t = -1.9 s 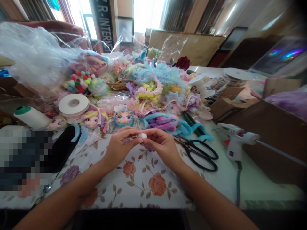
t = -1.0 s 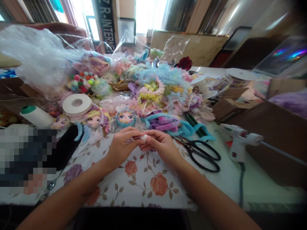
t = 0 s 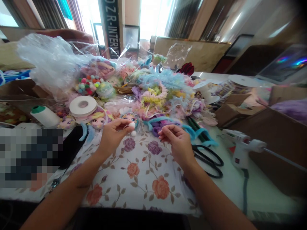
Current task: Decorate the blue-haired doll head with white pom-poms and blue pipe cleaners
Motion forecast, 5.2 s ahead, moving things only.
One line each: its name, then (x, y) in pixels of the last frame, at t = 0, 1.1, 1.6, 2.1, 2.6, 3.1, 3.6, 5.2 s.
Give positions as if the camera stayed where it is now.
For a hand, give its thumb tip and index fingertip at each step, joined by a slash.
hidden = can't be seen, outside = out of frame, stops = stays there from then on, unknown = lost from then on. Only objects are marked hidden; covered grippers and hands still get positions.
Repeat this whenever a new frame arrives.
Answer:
white pom-pom: (132, 125) (138, 130) (146, 142) (146, 139) (146, 140) (145, 144) stops
left hand: (135, 128)/(134, 125) (140, 133)/(138, 130) (148, 144)/(145, 140) (147, 140)/(146, 137) (148, 142)/(147, 139) (147, 144)/(146, 142) (148, 142)/(146, 141) (147, 144)/(145, 142)
right hand: (163, 127)/(163, 131) (149, 139)/(148, 135) (147, 144)/(146, 141) (147, 142)/(148, 138) (146, 143)/(147, 140) (144, 145)/(147, 144) (146, 142)/(146, 142) (146, 142)/(145, 141)

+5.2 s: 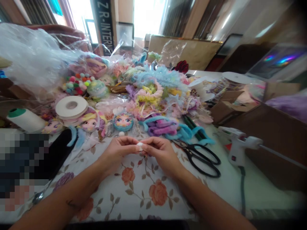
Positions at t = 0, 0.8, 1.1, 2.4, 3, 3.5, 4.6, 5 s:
white pom-pom: (140, 146) (132, 136) (131, 135) (129, 132) (128, 132) (128, 132) (126, 130) (122, 127)
white hot glue gun: (239, 142) (239, 142) (245, 142) (154, 155) (153, 156) (154, 156) (242, 143) (233, 144)
left hand: (141, 147)/(139, 145) (132, 135)/(129, 133) (132, 134)/(128, 133) (130, 133)/(125, 131) (129, 133)/(125, 131) (129, 133)/(125, 131) (124, 131)/(121, 128) (124, 128)/(119, 126)
right hand: (139, 145)/(138, 144) (245, 151)/(250, 154) (227, 141)/(234, 150) (150, 161)/(151, 172) (150, 160)/(153, 176) (150, 160)/(150, 170) (227, 143)/(231, 147) (211, 150)/(211, 153)

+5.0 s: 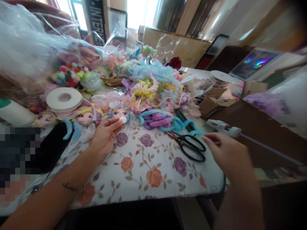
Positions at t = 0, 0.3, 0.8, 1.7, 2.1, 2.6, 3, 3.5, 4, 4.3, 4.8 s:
white pom-pom: (123, 119) (123, 120) (127, 124) (132, 128) (134, 130) (135, 130) stops
left hand: (125, 120)/(119, 119) (125, 121)/(120, 120) (129, 124)/(124, 123) (133, 128)/(128, 127) (135, 130)/(131, 129) (136, 131)/(132, 130) (137, 132)/(133, 131) (137, 133)/(133, 132) (137, 130)/(135, 129) (137, 130)/(135, 126) (137, 132)/(137, 128)
right hand: (201, 139)/(202, 142) (140, 135)/(136, 137) (139, 133)/(136, 133) (140, 132)/(140, 134) (140, 133)/(140, 135) (139, 133)/(138, 135) (138, 132)/(138, 134) (139, 132)/(138, 134) (140, 131)/(138, 133) (139, 132)/(137, 132) (138, 133)/(138, 131)

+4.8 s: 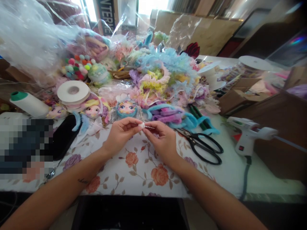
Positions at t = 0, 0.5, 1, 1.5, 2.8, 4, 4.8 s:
short string of pearl beads: (149, 128) (147, 132) (148, 129) (147, 133) (147, 134) (145, 139) (137, 129)
left hand: (143, 127)/(142, 124) (141, 128)/(141, 130) (143, 127)/(142, 124) (142, 128)/(142, 129) (143, 128)/(142, 123) (144, 132)/(148, 131) (144, 131)/(146, 128)

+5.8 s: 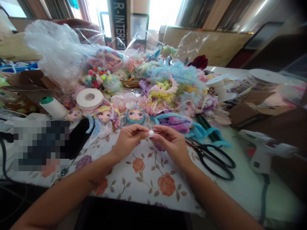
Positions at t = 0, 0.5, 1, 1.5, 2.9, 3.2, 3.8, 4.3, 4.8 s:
white pom-pom: (151, 134) (152, 138) (139, 121) (140, 123) (155, 167) (150, 172) (145, 148) (140, 124) (155, 139)
long blue pipe cleaner: (198, 131) (198, 131) (182, 115) (181, 109) (181, 136) (184, 136) (188, 139) (195, 139) (195, 139)
left hand: (151, 134)/(150, 134) (153, 136)/(152, 137) (140, 120)/(137, 118) (140, 122)/(138, 121) (153, 163)/(155, 159) (152, 168)/(154, 165) (146, 145)/(144, 145) (139, 121)/(136, 122) (154, 139)/(156, 139)
right hand: (152, 136)/(152, 131) (150, 140)/(152, 136) (177, 114)/(175, 111) (179, 108)/(177, 109) (169, 140)/(170, 141) (184, 132)/(185, 135) (187, 134)/(187, 135) (156, 154)/(153, 156) (155, 141)/(152, 137)

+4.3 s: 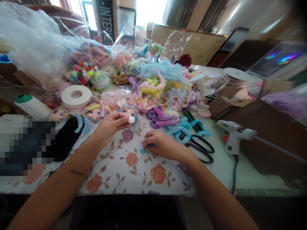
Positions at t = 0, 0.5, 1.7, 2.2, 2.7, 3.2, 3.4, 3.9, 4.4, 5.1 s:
white pom-pom: (131, 119) (147, 132) (151, 139) (150, 138) (150, 138) (148, 136) stops
left hand: (131, 116)/(128, 118) (146, 132)/(147, 132) (149, 138)/(151, 139) unknown
right hand: (148, 147)/(146, 149) (147, 134)/(144, 131) (149, 141)/(150, 137) unknown

